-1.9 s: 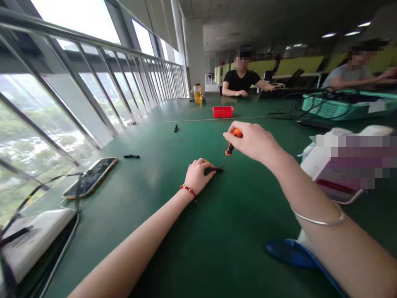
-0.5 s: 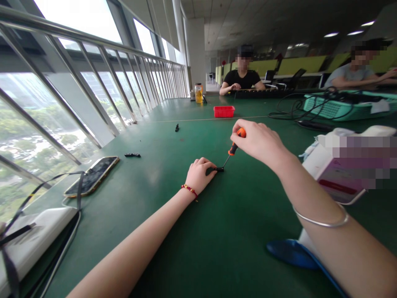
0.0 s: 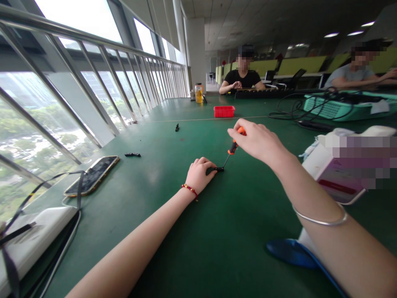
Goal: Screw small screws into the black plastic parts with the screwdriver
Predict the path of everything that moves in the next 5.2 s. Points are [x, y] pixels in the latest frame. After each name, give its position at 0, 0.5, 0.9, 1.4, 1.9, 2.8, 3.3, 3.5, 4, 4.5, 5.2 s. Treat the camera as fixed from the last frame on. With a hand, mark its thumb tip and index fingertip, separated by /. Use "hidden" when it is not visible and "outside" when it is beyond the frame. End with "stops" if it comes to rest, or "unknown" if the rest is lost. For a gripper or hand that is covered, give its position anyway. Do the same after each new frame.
orange and black screwdriver: [234, 147] [233, 148] [234, 148] [234, 149] [231, 149] [233, 149] [231, 149] [233, 150] [231, 149] [225, 150] [225, 150]
right hand: [232, 133]/[236, 136] [231, 136]/[234, 138] [233, 134]/[235, 135] [231, 132]/[234, 139] [229, 139]/[231, 135] [225, 134]/[234, 139] [227, 138]/[230, 135] [224, 135]/[232, 140] [226, 137]/[232, 143] [221, 139]/[226, 145] [220, 139]/[225, 146]

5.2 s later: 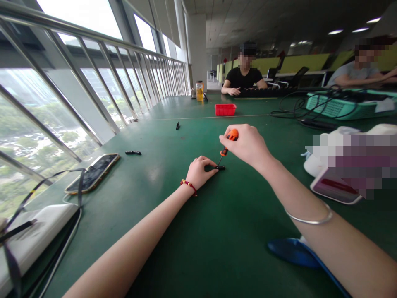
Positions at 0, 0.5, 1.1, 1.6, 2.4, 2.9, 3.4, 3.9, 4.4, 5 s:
orange and black screwdriver: [226, 148] [225, 148] [226, 149] [226, 147] [227, 168] [247, 133] [240, 134] [232, 140] [231, 143] [230, 143]
right hand: [222, 137]/[227, 144] [221, 136]/[225, 131] [218, 134]/[227, 140] [224, 135]/[228, 130] [228, 169]/[232, 166] [242, 125]/[248, 129] [238, 122]/[246, 131] [227, 130]/[236, 138] [226, 133]/[234, 140] [226, 134]/[234, 140]

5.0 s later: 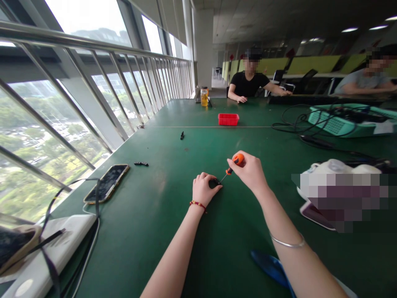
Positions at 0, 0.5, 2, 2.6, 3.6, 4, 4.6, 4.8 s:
orange and black screwdriver: [231, 169] [232, 168] [228, 171] [226, 167] [226, 168] [226, 168] [224, 172] [233, 182]
right hand: [228, 160]/[235, 165] [229, 160]/[235, 165] [227, 162]/[230, 166] [227, 167]/[227, 158] [219, 168]/[223, 162] [221, 163]/[226, 160] [221, 170]/[222, 171] [236, 186]/[230, 183]

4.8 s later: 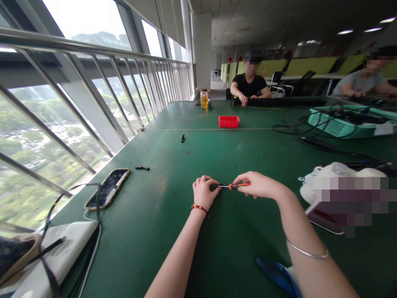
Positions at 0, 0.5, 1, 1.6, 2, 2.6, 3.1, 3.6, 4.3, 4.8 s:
orange and black screwdriver: [236, 185] [232, 170] [229, 176] [227, 180] [227, 181] [226, 182] [227, 176] [228, 178] [229, 175] [235, 173]
small black plastic part: [216, 186] [219, 186] [224, 185] [227, 188] [227, 188] [228, 188] [226, 185] [223, 184] [223, 182] [222, 185]
left hand: [220, 188]/[218, 185] [222, 190]/[221, 181] [221, 188]/[224, 185] [223, 189]/[227, 188] [221, 189]/[226, 188] [222, 190]/[224, 190] [218, 187]/[222, 182] stops
right hand: [240, 189]/[233, 187] [232, 175]/[233, 175] [229, 188]/[225, 180] [227, 189]/[224, 187] [226, 189]/[225, 188] [226, 191]/[225, 189] [225, 188]/[223, 184] [225, 185]/[224, 186] [226, 184]/[225, 183] [232, 184]/[230, 180]

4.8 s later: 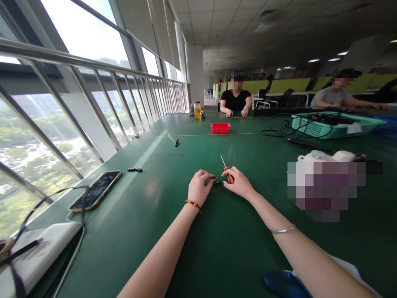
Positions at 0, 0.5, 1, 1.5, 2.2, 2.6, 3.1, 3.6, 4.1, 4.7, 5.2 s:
small black plastic part: [215, 181] [194, 174] [147, 178] [148, 178] [147, 178] [149, 179] [206, 178] stops
left hand: [213, 179]/[215, 178] [195, 177]/[197, 177] [147, 176]/[147, 176] [148, 176]/[147, 177] [149, 178]/[147, 177] [152, 179]/[151, 178] [208, 181]/[208, 179] stops
right hand: [225, 182]/[223, 178] [228, 177]/[225, 176] [228, 177]/[225, 175] [228, 177]/[225, 176] [228, 177]/[225, 176] [228, 176]/[226, 164] [227, 170]/[233, 170] [224, 172]/[231, 174] stops

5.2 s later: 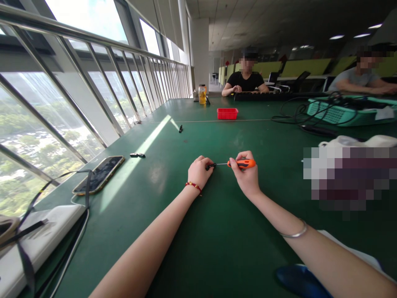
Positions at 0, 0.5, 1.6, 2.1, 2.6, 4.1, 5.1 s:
orange and black screwdriver: [238, 164] [237, 161] [237, 163] [238, 167] [240, 166] [240, 161] [238, 155]
right hand: [231, 160]/[238, 163] [230, 165]/[240, 159] [228, 161]/[235, 158] [229, 161]/[234, 161] [233, 158]/[237, 160] [234, 158]/[241, 154] [241, 143]/[244, 151]

